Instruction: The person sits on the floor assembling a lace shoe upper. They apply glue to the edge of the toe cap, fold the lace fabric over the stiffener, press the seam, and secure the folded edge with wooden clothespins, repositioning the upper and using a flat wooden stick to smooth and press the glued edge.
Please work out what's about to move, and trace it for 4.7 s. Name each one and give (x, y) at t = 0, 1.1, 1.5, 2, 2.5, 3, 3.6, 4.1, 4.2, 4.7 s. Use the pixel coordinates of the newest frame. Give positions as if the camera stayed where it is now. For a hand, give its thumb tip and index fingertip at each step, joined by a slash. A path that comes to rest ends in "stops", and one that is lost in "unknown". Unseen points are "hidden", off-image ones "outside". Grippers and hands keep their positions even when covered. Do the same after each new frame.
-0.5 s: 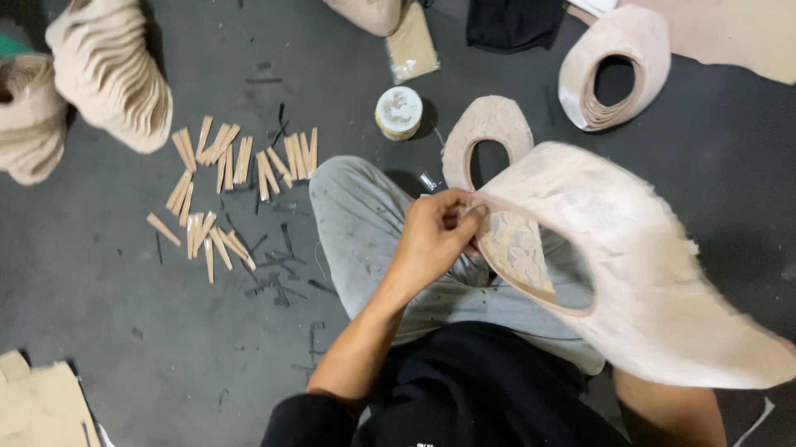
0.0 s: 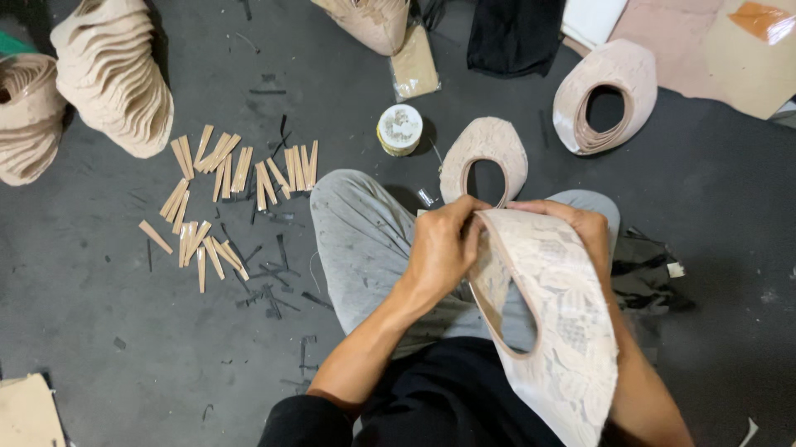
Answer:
beige lace shoe upper: (553, 310) (529, 164) (515, 205) (524, 203) (511, 215) (555, 180) (539, 190) (552, 193) (527, 232) (556, 299)
left hand: (480, 218)/(485, 205) (473, 190)/(484, 182) (488, 208)/(492, 213) (487, 208)/(491, 216) (479, 180)/(494, 179) (502, 227)/(517, 224) (530, 241)/(537, 235) (534, 222)/(569, 167) (520, 201)/(548, 145) (505, 202)/(496, 171)
right hand: (515, 237)/(511, 211) (551, 218)/(598, 135) (587, 201)/(586, 149) (563, 217)/(583, 154) (555, 222)/(600, 158) (585, 210)/(640, 156) (586, 219)/(636, 154) (599, 197)/(604, 135) (588, 202)/(595, 140) (570, 172)/(575, 175)

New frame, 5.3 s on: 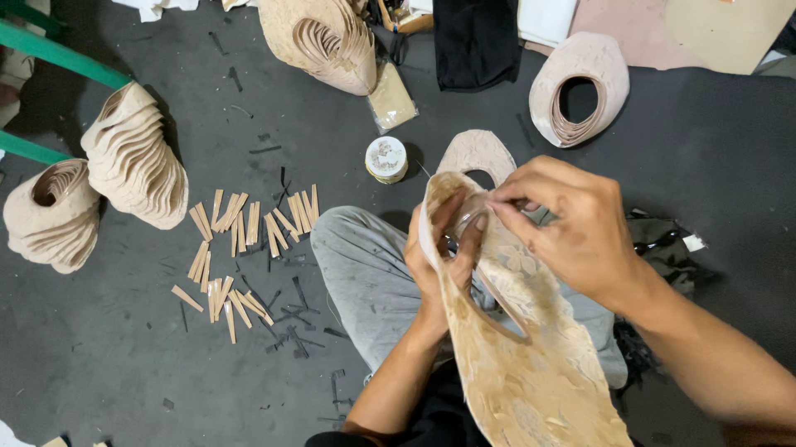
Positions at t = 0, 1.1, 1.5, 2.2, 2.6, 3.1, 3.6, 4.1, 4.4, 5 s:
beige lace shoe upper: (522, 329) (522, 335) (515, 338) (522, 334) (508, 340) (533, 341) (532, 326) (477, 198) (488, 204) (486, 217)
left hand: (478, 221)/(460, 190) (461, 236)/(463, 209) (463, 237)/(460, 214) (473, 244)/(471, 231) (478, 240)/(457, 220) (473, 240)/(473, 229) (468, 241)/(454, 214) (438, 222)/(451, 226) (459, 226)/(469, 229) (464, 234)/(466, 242)
right hand: (493, 208)/(495, 193) (497, 232)/(502, 217) (492, 232)/(497, 219) (492, 221)/(490, 203) (490, 225)/(491, 206) (493, 218)/(483, 206) (496, 217)/(474, 203) (518, 214)/(514, 185) (514, 227)/(500, 222) (498, 244)/(488, 227)

